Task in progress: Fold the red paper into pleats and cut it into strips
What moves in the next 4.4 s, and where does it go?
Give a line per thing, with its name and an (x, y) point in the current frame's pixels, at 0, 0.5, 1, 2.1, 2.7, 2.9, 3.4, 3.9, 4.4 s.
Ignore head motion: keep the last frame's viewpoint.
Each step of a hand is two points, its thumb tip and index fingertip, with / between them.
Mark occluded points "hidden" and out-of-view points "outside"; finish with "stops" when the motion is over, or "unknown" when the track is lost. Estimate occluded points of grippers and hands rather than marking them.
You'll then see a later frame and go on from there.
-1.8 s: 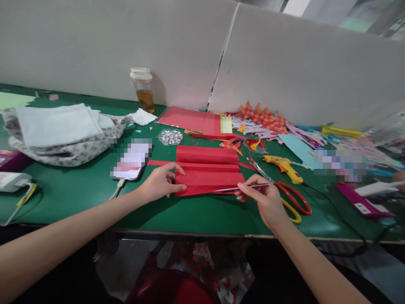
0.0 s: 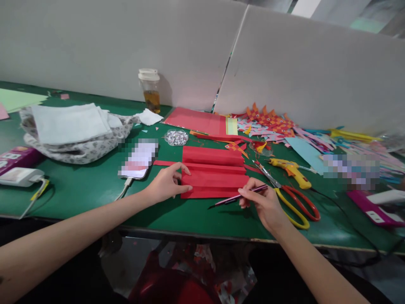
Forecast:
pleated red paper sheet: (214, 173) (214, 172) (216, 174) (215, 176) (216, 178) stops
slim pink craft knife: (239, 197) (237, 187) (271, 186) (232, 183) (252, 180) (236, 180) (219, 187) (223, 188) (248, 194)
left hand: (191, 188)/(186, 176) (192, 191)/(188, 177) (192, 190)/(188, 177) (191, 189)/(181, 183) stops
right hand: (239, 188)/(248, 194) (236, 186)/(243, 191) (270, 182)/(278, 187) (234, 178)/(240, 183) (247, 170)/(257, 175) (236, 173)/(244, 176) (218, 185)/(222, 187) (216, 190)/(216, 190) (242, 195)/(242, 196)

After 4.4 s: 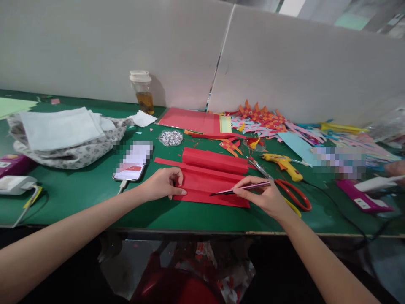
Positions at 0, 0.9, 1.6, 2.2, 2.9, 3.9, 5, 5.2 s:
slim pink craft knife: (241, 188) (270, 194) (289, 198) (240, 188) (223, 184) (271, 188) (265, 188) (273, 188)
right hand: (235, 190)/(235, 191) (263, 197)/(262, 195) (282, 200)/(282, 198) (235, 187)/(237, 188) (219, 184)/(220, 185) (263, 192)/(263, 190) (257, 192)/(255, 190) (265, 192)/(263, 189)

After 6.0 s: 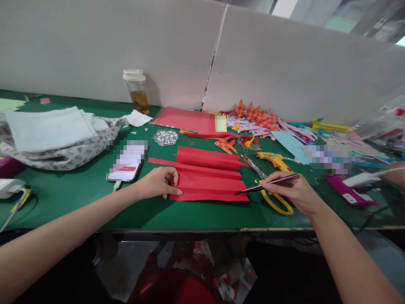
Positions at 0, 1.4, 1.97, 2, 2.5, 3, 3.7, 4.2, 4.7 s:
pleated red paper sheet: (208, 175) (205, 173) (205, 175) (207, 175) (207, 173) (194, 176) stops
slim pink craft knife: (268, 184) (261, 181) (275, 181) (277, 180) (277, 173) (258, 175) (237, 185) (233, 193) (244, 196)
left hand: (182, 193)/(173, 183) (183, 189)/(174, 183) (183, 189)/(173, 183) (183, 189)/(174, 183) (183, 184)/(174, 179) (175, 183)/(159, 178) (192, 199)/(190, 198) (190, 202)/(195, 200) (189, 203)/(197, 199)
right hand: (264, 186)/(264, 184) (254, 185)/(253, 184) (269, 184)/(270, 182) (270, 183)/(271, 181) (268, 175)/(270, 175) (252, 177)/(255, 177) (232, 183)/(233, 181) (228, 194)/(230, 194) (239, 197)/(241, 197)

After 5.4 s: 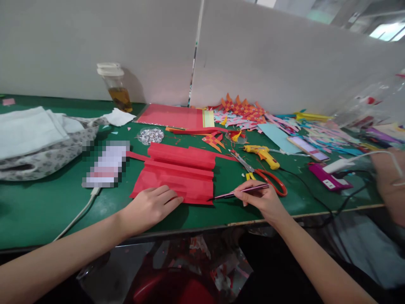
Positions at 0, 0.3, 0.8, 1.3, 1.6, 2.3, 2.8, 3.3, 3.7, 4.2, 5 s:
pleated red paper sheet: (177, 174) (178, 174) (183, 165) (190, 163) (185, 161) (176, 167) (176, 167) (178, 166) (178, 166) (175, 167) (176, 169)
slim pink craft knife: (241, 192) (244, 193) (280, 159) (243, 148) (231, 144) (228, 149) (229, 149) (232, 148) (231, 148) (225, 150) (228, 153)
left hand: (172, 202)/(181, 199) (184, 205)/(183, 200) (208, 174)/(206, 177) (218, 150)/(216, 151) (220, 142)/(217, 143) (206, 155)/(204, 147) (205, 159)/(201, 149) (207, 155)/(199, 147) (203, 150)/(199, 145) (202, 152)/(198, 147) (202, 163)/(199, 159)
right hand: (235, 193)/(238, 193) (236, 195)/(238, 195) (276, 153)/(265, 157) (219, 154)/(236, 152) (210, 148)/(226, 147) (205, 155)/(224, 154) (206, 156)/(225, 157) (210, 153)/(229, 155) (208, 155)/(227, 155) (204, 162)/(222, 157) (204, 161)/(225, 159)

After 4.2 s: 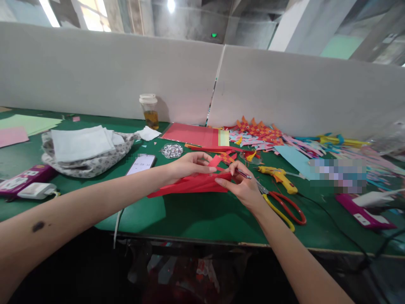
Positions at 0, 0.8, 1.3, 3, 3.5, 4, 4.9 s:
pleated red paper sheet: (192, 181) (194, 182) (192, 180) (193, 178) (192, 180) (196, 171) (203, 165)
slim pink craft knife: (237, 171) (239, 173) (243, 179) hidden hidden hidden (233, 175)
left hand: (217, 170)/(213, 165) (216, 180)/(214, 176) (211, 176)/(209, 172) (182, 208)/(182, 193) (177, 211)/(175, 196) (180, 187)/(183, 190) (189, 180)/(186, 181)
right hand: (217, 179)/(234, 176) (217, 178)/(236, 178) (224, 190)/(245, 186) unknown

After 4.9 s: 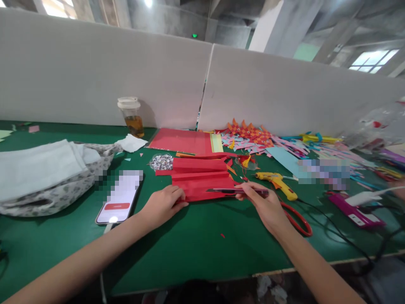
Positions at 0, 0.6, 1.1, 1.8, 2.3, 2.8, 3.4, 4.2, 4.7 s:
slim pink craft knife: (237, 192) (219, 182) (218, 184) (212, 186) (231, 180) (211, 194) (206, 193) (220, 193) (225, 184)
right hand: (244, 185)/(238, 188) (225, 179)/(222, 179) (223, 181)/(220, 181) (220, 182)/(217, 184) (229, 176)/(227, 177) (213, 192)/(209, 191) (205, 193)/(197, 192) (221, 195)/(214, 195) (227, 183)/(223, 184)

